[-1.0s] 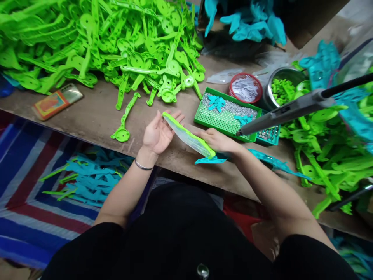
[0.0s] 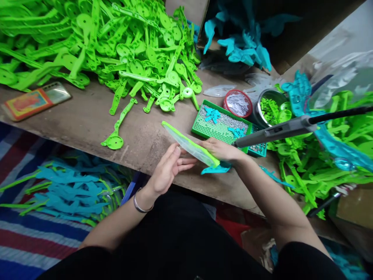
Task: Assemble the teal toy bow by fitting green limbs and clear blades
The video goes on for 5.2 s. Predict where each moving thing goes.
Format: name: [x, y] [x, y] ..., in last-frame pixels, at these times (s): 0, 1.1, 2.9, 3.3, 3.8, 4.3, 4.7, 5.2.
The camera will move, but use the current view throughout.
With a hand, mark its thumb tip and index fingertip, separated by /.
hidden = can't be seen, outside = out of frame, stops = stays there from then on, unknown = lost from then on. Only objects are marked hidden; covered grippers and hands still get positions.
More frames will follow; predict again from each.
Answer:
green limb with clear blade fitted: [191, 145] [181, 146] [178, 143] [180, 144] [180, 144] [178, 144] [176, 142] [180, 144]
grey electric screwdriver: [275, 132] [281, 115] [231, 157] [259, 118] [258, 112] [222, 126] [208, 125] [249, 109]
left hand: [182, 148]/[188, 146] [194, 174]/[197, 155] [194, 171]/[197, 160] [198, 174]/[196, 152] [198, 173]/[197, 151] [197, 173]/[196, 158] [197, 173]/[195, 160] [198, 173]/[196, 152]
right hand: [194, 142]/[195, 156] [240, 119]/[243, 110] [195, 167]/[200, 162] [234, 110]/[231, 108] [232, 107]/[233, 107] [187, 131]/[185, 128] [178, 137]/[183, 136] [222, 105]/[220, 108]

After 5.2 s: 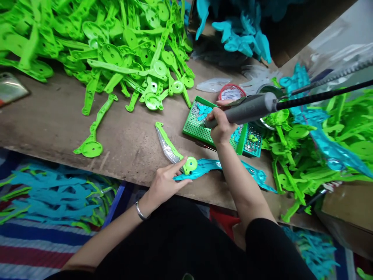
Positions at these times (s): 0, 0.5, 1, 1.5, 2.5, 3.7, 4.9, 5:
teal toy bow body: [216, 165] [216, 165] [216, 165] [216, 165] [227, 173] [212, 171] [193, 168] [193, 168]
green limb with clear blade fitted: [170, 149] [170, 148] [167, 147] [167, 149] [171, 152] [166, 153] [143, 138] [143, 138]
grey electric screwdriver: [246, 110] [254, 105] [183, 95] [156, 88] [279, 134] stops
green limb half: hidden hidden hidden hidden hidden [296, 202] [235, 175] [234, 176]
left hand: [190, 179]/[187, 157] [190, 180]/[188, 157] [191, 182]/[188, 157] [190, 182]/[187, 157] [189, 174]/[196, 157] [176, 173]/[192, 158] [162, 167]/[163, 153] [163, 168]/[161, 152]
right hand: [216, 106]/[214, 108] [219, 101]/[211, 102] [154, 95]/[155, 96] [132, 105]/[145, 106] [260, 185]/[253, 178] [302, 198]/[306, 196] [248, 183]/[237, 180] [247, 182]/[236, 179]

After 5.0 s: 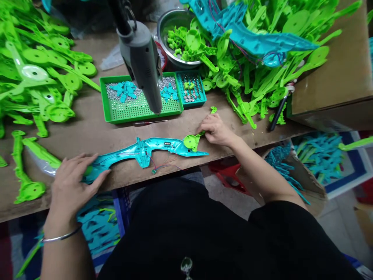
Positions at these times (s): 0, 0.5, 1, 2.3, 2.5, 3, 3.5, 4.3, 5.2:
green limb with clear blade fitted: [43, 156] [45, 157] [42, 159] [50, 156] stops
green limb half: [201, 133] [201, 128] [198, 131] [197, 132] [197, 135] [200, 131] [200, 131] [195, 143] [192, 144]
thin red and blue wire: [170, 164] [170, 164] [170, 164] [187, 121] [183, 118] [178, 130] [179, 132] [174, 138] [179, 142]
left hand: [107, 168]/[99, 156] [109, 168]/[99, 156] [105, 168]/[95, 155] [197, 153]/[194, 140] [198, 158]/[194, 143] [188, 128]/[185, 129] [190, 129]/[189, 130] [199, 164]/[194, 147] [197, 165]/[196, 143]
right hand: [207, 132]/[196, 135] [209, 150]/[194, 142] unknown

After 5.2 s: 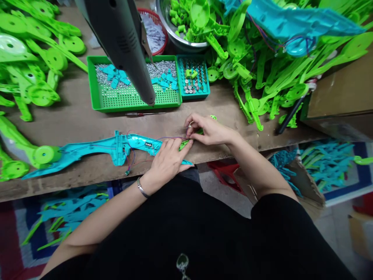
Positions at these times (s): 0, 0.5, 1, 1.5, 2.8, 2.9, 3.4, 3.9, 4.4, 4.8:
green limb half: [188, 142] [188, 142] [196, 136] [198, 132] stops
thin red and blue wire: [175, 138] [173, 159] [191, 144] [190, 145] [170, 178] stops
left hand: [192, 165]/[192, 141] [187, 169]/[192, 156] [183, 164]/[187, 155] [188, 147]/[190, 141] [187, 151]/[189, 150] [187, 151]/[191, 150] stops
right hand: [193, 137]/[186, 129] [197, 143]/[185, 138] [200, 147]/[196, 136] [198, 145]/[193, 143] [205, 129]/[206, 126] [205, 128]/[206, 125] [207, 127]/[205, 124] [207, 127]/[205, 124] [207, 127]/[206, 123] [209, 133]/[202, 130]

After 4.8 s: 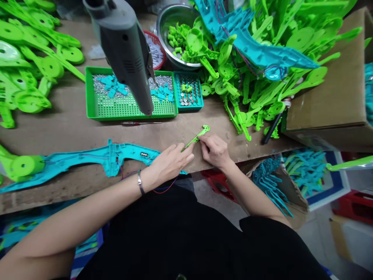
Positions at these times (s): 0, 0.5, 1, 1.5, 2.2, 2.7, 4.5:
green limb half: [194, 140] [189, 154] [185, 156] [181, 157] [189, 153] [174, 160] [189, 146]
thin red and blue wire: [167, 189] [163, 196] [182, 151] [182, 156] [180, 155] [167, 161] [160, 157]
left hand: [184, 159]/[187, 158] [179, 162]/[177, 157] [179, 163]/[178, 164] [179, 164]/[179, 164] [174, 160]/[173, 162] [162, 163]/[161, 162] unknown
right hand: [203, 142]/[196, 140] [209, 141]/[202, 139] [185, 151]/[183, 152] [183, 154]/[183, 155] [179, 154]/[182, 155] [181, 156]/[173, 161] [170, 159]/[156, 158]

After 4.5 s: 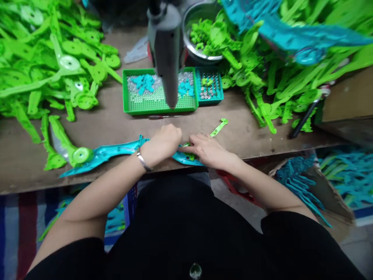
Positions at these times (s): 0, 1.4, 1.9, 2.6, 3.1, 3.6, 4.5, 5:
clear plastic blade: hidden hidden [204, 126] [229, 142] [216, 142] stops
right hand: [192, 148]/[179, 146] outside [209, 165]/[201, 160] [232, 141]/[233, 141] [217, 140]/[220, 138] [214, 140]/[219, 138] [210, 141]/[218, 140] [209, 141]/[219, 140]

